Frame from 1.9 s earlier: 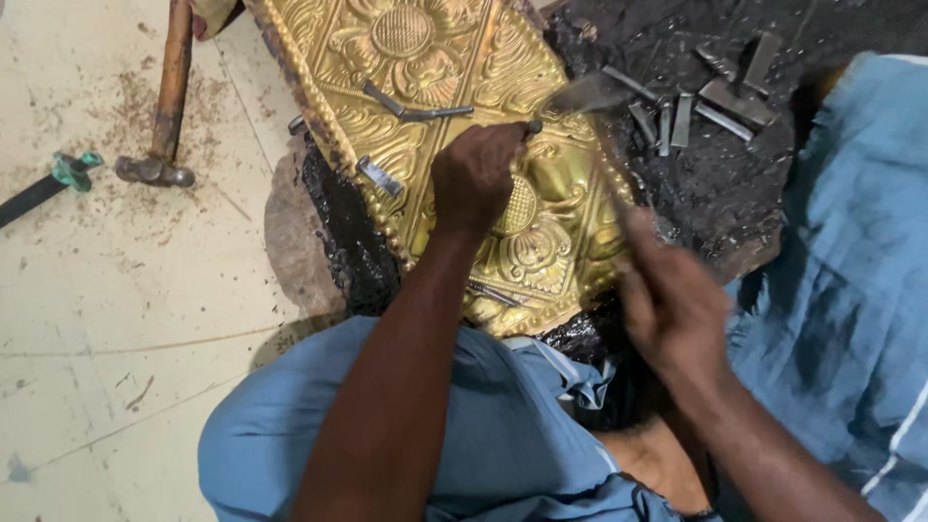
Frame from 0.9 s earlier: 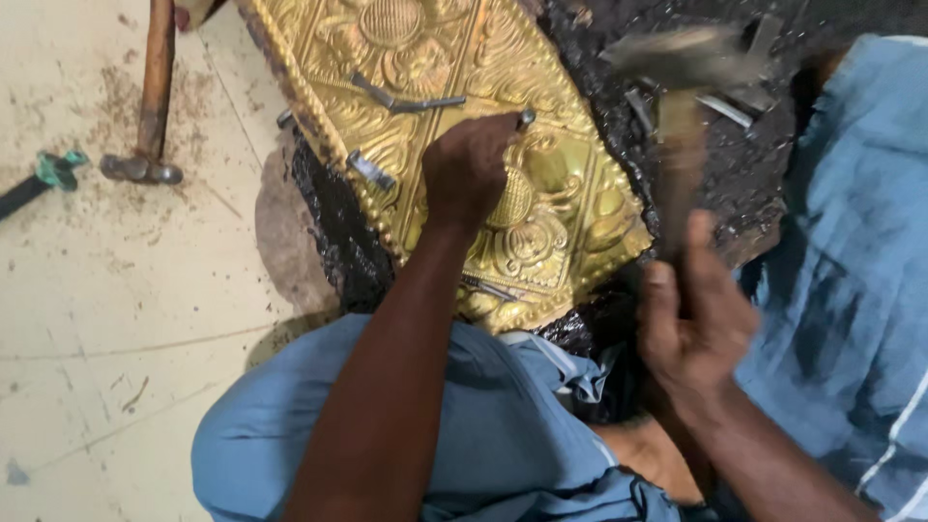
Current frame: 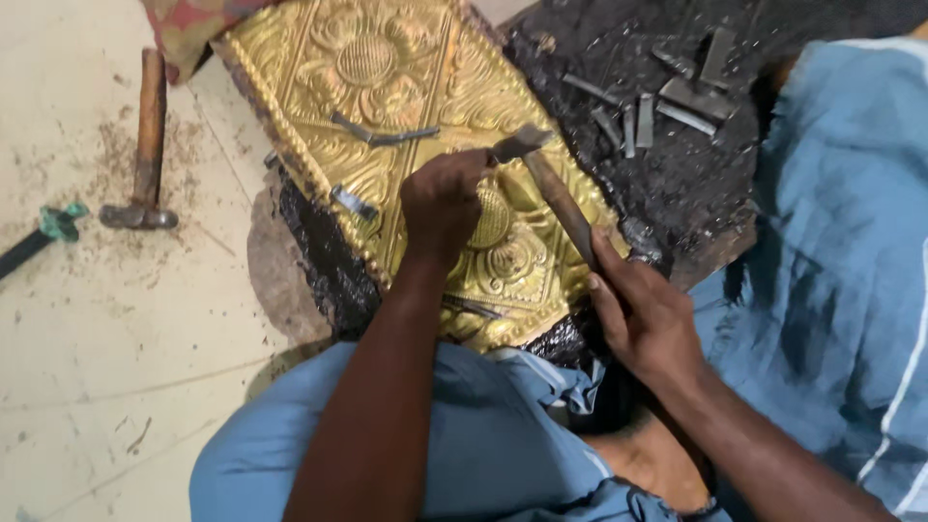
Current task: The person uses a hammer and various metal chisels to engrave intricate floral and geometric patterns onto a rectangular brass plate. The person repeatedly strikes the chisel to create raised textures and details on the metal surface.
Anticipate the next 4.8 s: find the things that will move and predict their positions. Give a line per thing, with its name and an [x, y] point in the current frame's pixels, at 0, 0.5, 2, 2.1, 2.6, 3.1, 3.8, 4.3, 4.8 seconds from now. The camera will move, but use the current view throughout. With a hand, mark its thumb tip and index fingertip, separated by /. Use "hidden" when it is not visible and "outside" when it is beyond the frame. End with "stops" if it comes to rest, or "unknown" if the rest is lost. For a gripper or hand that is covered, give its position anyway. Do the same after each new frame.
wooden-handled chasing hammer: [566, 210] [605, 202] [570, 83] [552, 78] [521, 62] [494, 90] [533, 14] [524, 17] [496, 50]
round-headed steel punch: [490, 158] [500, 147] [419, 86] [426, 87] [420, 87] [422, 88] [423, 86] [418, 86] [403, 96]
left hand: [466, 166]/[482, 159] [463, 166]/[485, 158] [458, 104]/[457, 105] [457, 106]/[458, 115] [459, 105]/[458, 108] [461, 102]/[458, 105] [453, 108]/[453, 111] [451, 106]/[451, 104] [448, 92]/[430, 94]
right hand: [609, 279]/[620, 237] [628, 273]/[650, 228] [608, 189]/[621, 120] [597, 181]/[610, 111] [578, 163]/[578, 102] [572, 172]/[569, 110] [575, 158]/[568, 100] [571, 142]/[567, 85] [569, 152]/[564, 91]

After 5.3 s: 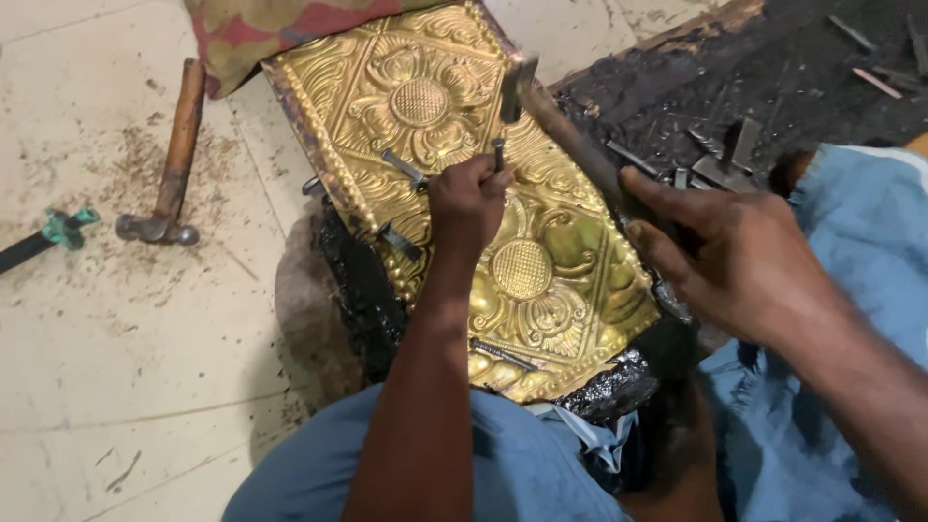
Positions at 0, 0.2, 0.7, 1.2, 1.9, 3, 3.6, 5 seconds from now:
wooden-handled chasing hammer: [580, 152] [578, 162] [688, 365] [689, 369] [669, 345] [651, 341] [673, 336] [673, 336]
round-headed steel punch: [499, 155] [505, 153] [424, 122] [502, 183] [553, 202] stops
thin dark steel chisel: [505, 355] [505, 355] [505, 355] [505, 355] [505, 355] [505, 355] [503, 332] [537, 216]
slim steel chisel: [433, 177] [433, 177] [433, 177] [433, 177] [433, 177] [433, 177] [474, 173] [457, 123]
left hand: [511, 163]/[511, 166] [514, 165]/[510, 170] [447, 116]/[444, 123] [507, 209]/[489, 211] [387, 117]/[387, 108] [449, 168]/[441, 161] [460, 172]/[462, 171] [435, 144]/[451, 128]
right hand: [653, 239]/[645, 185] [647, 226]/[642, 169] [730, 428]/[714, 393] [707, 439]/[708, 408] [684, 421]/[687, 393] [664, 405]/[682, 367] [515, 358]/[509, 336] [552, 230]/[542, 220]

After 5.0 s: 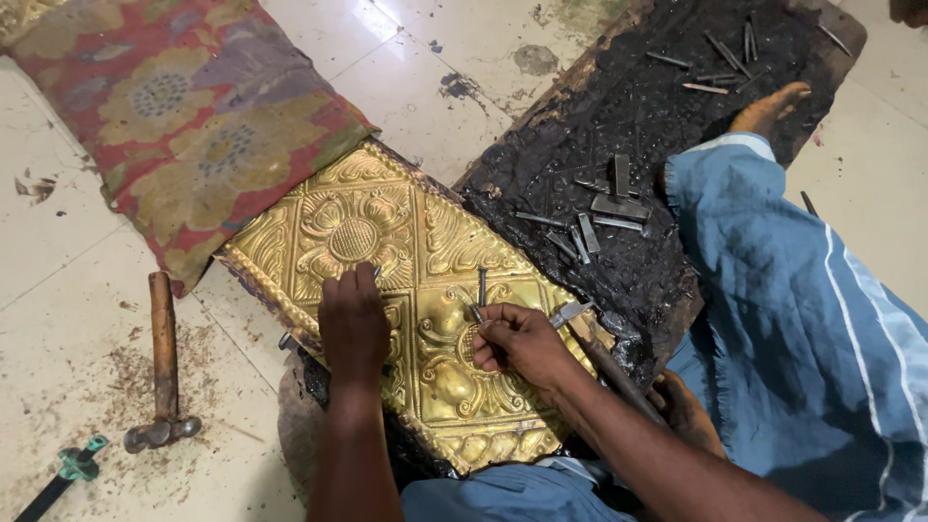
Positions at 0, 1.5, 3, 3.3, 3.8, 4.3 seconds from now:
wooden-handled chasing hammer: [616, 377] [616, 377] [632, 368] [640, 342] [507, 231] hidden
round-headed steel punch: [481, 287] [481, 287] [431, 278] [432, 277] [439, 276] [439, 275]
left hand: [362, 293]/[370, 276] [389, 290]/[376, 266] [437, 290]/[437, 276] [436, 291]/[438, 281] stops
right hand: [489, 325]/[479, 317] [649, 193]/[658, 191] [652, 460]/[666, 387] [693, 408]/[688, 397] [562, 327]/[555, 261] [565, 327]/[560, 287]

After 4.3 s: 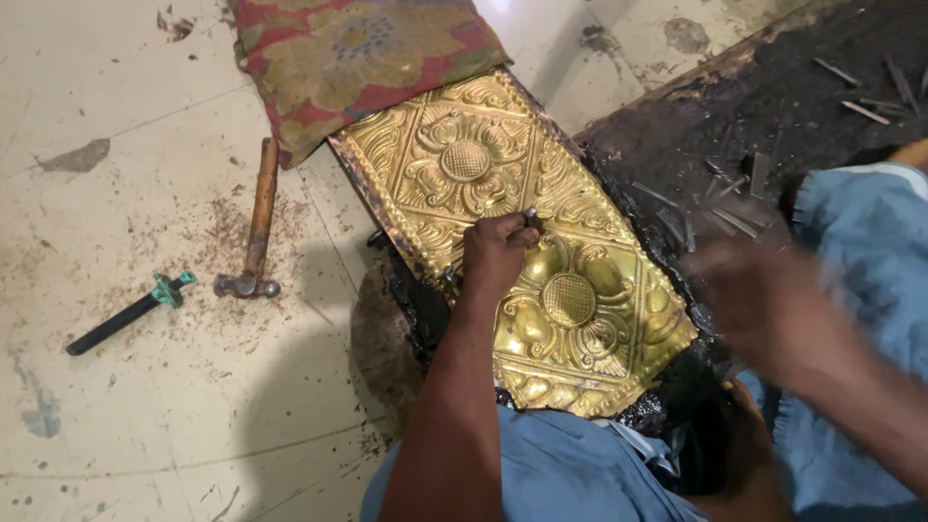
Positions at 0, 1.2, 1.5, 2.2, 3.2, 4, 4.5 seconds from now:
wooden-handled chasing hammer: hidden [630, 231] [854, 94] [739, 151] [635, 234] [690, 228] [724, 224]
left hand: [535, 234]/[535, 227] [532, 229]/[535, 220] [534, 227]/[538, 216] [534, 229]/[534, 218] [537, 233]/[534, 223] [533, 233]/[536, 223] [529, 222]/[517, 206]
right hand: [670, 294]/[671, 256] [687, 291]/[691, 243] [731, 266]/[737, 208] [736, 299]/[741, 238] [719, 278]/[719, 237] [738, 280]/[735, 254] [762, 321]/[762, 286]

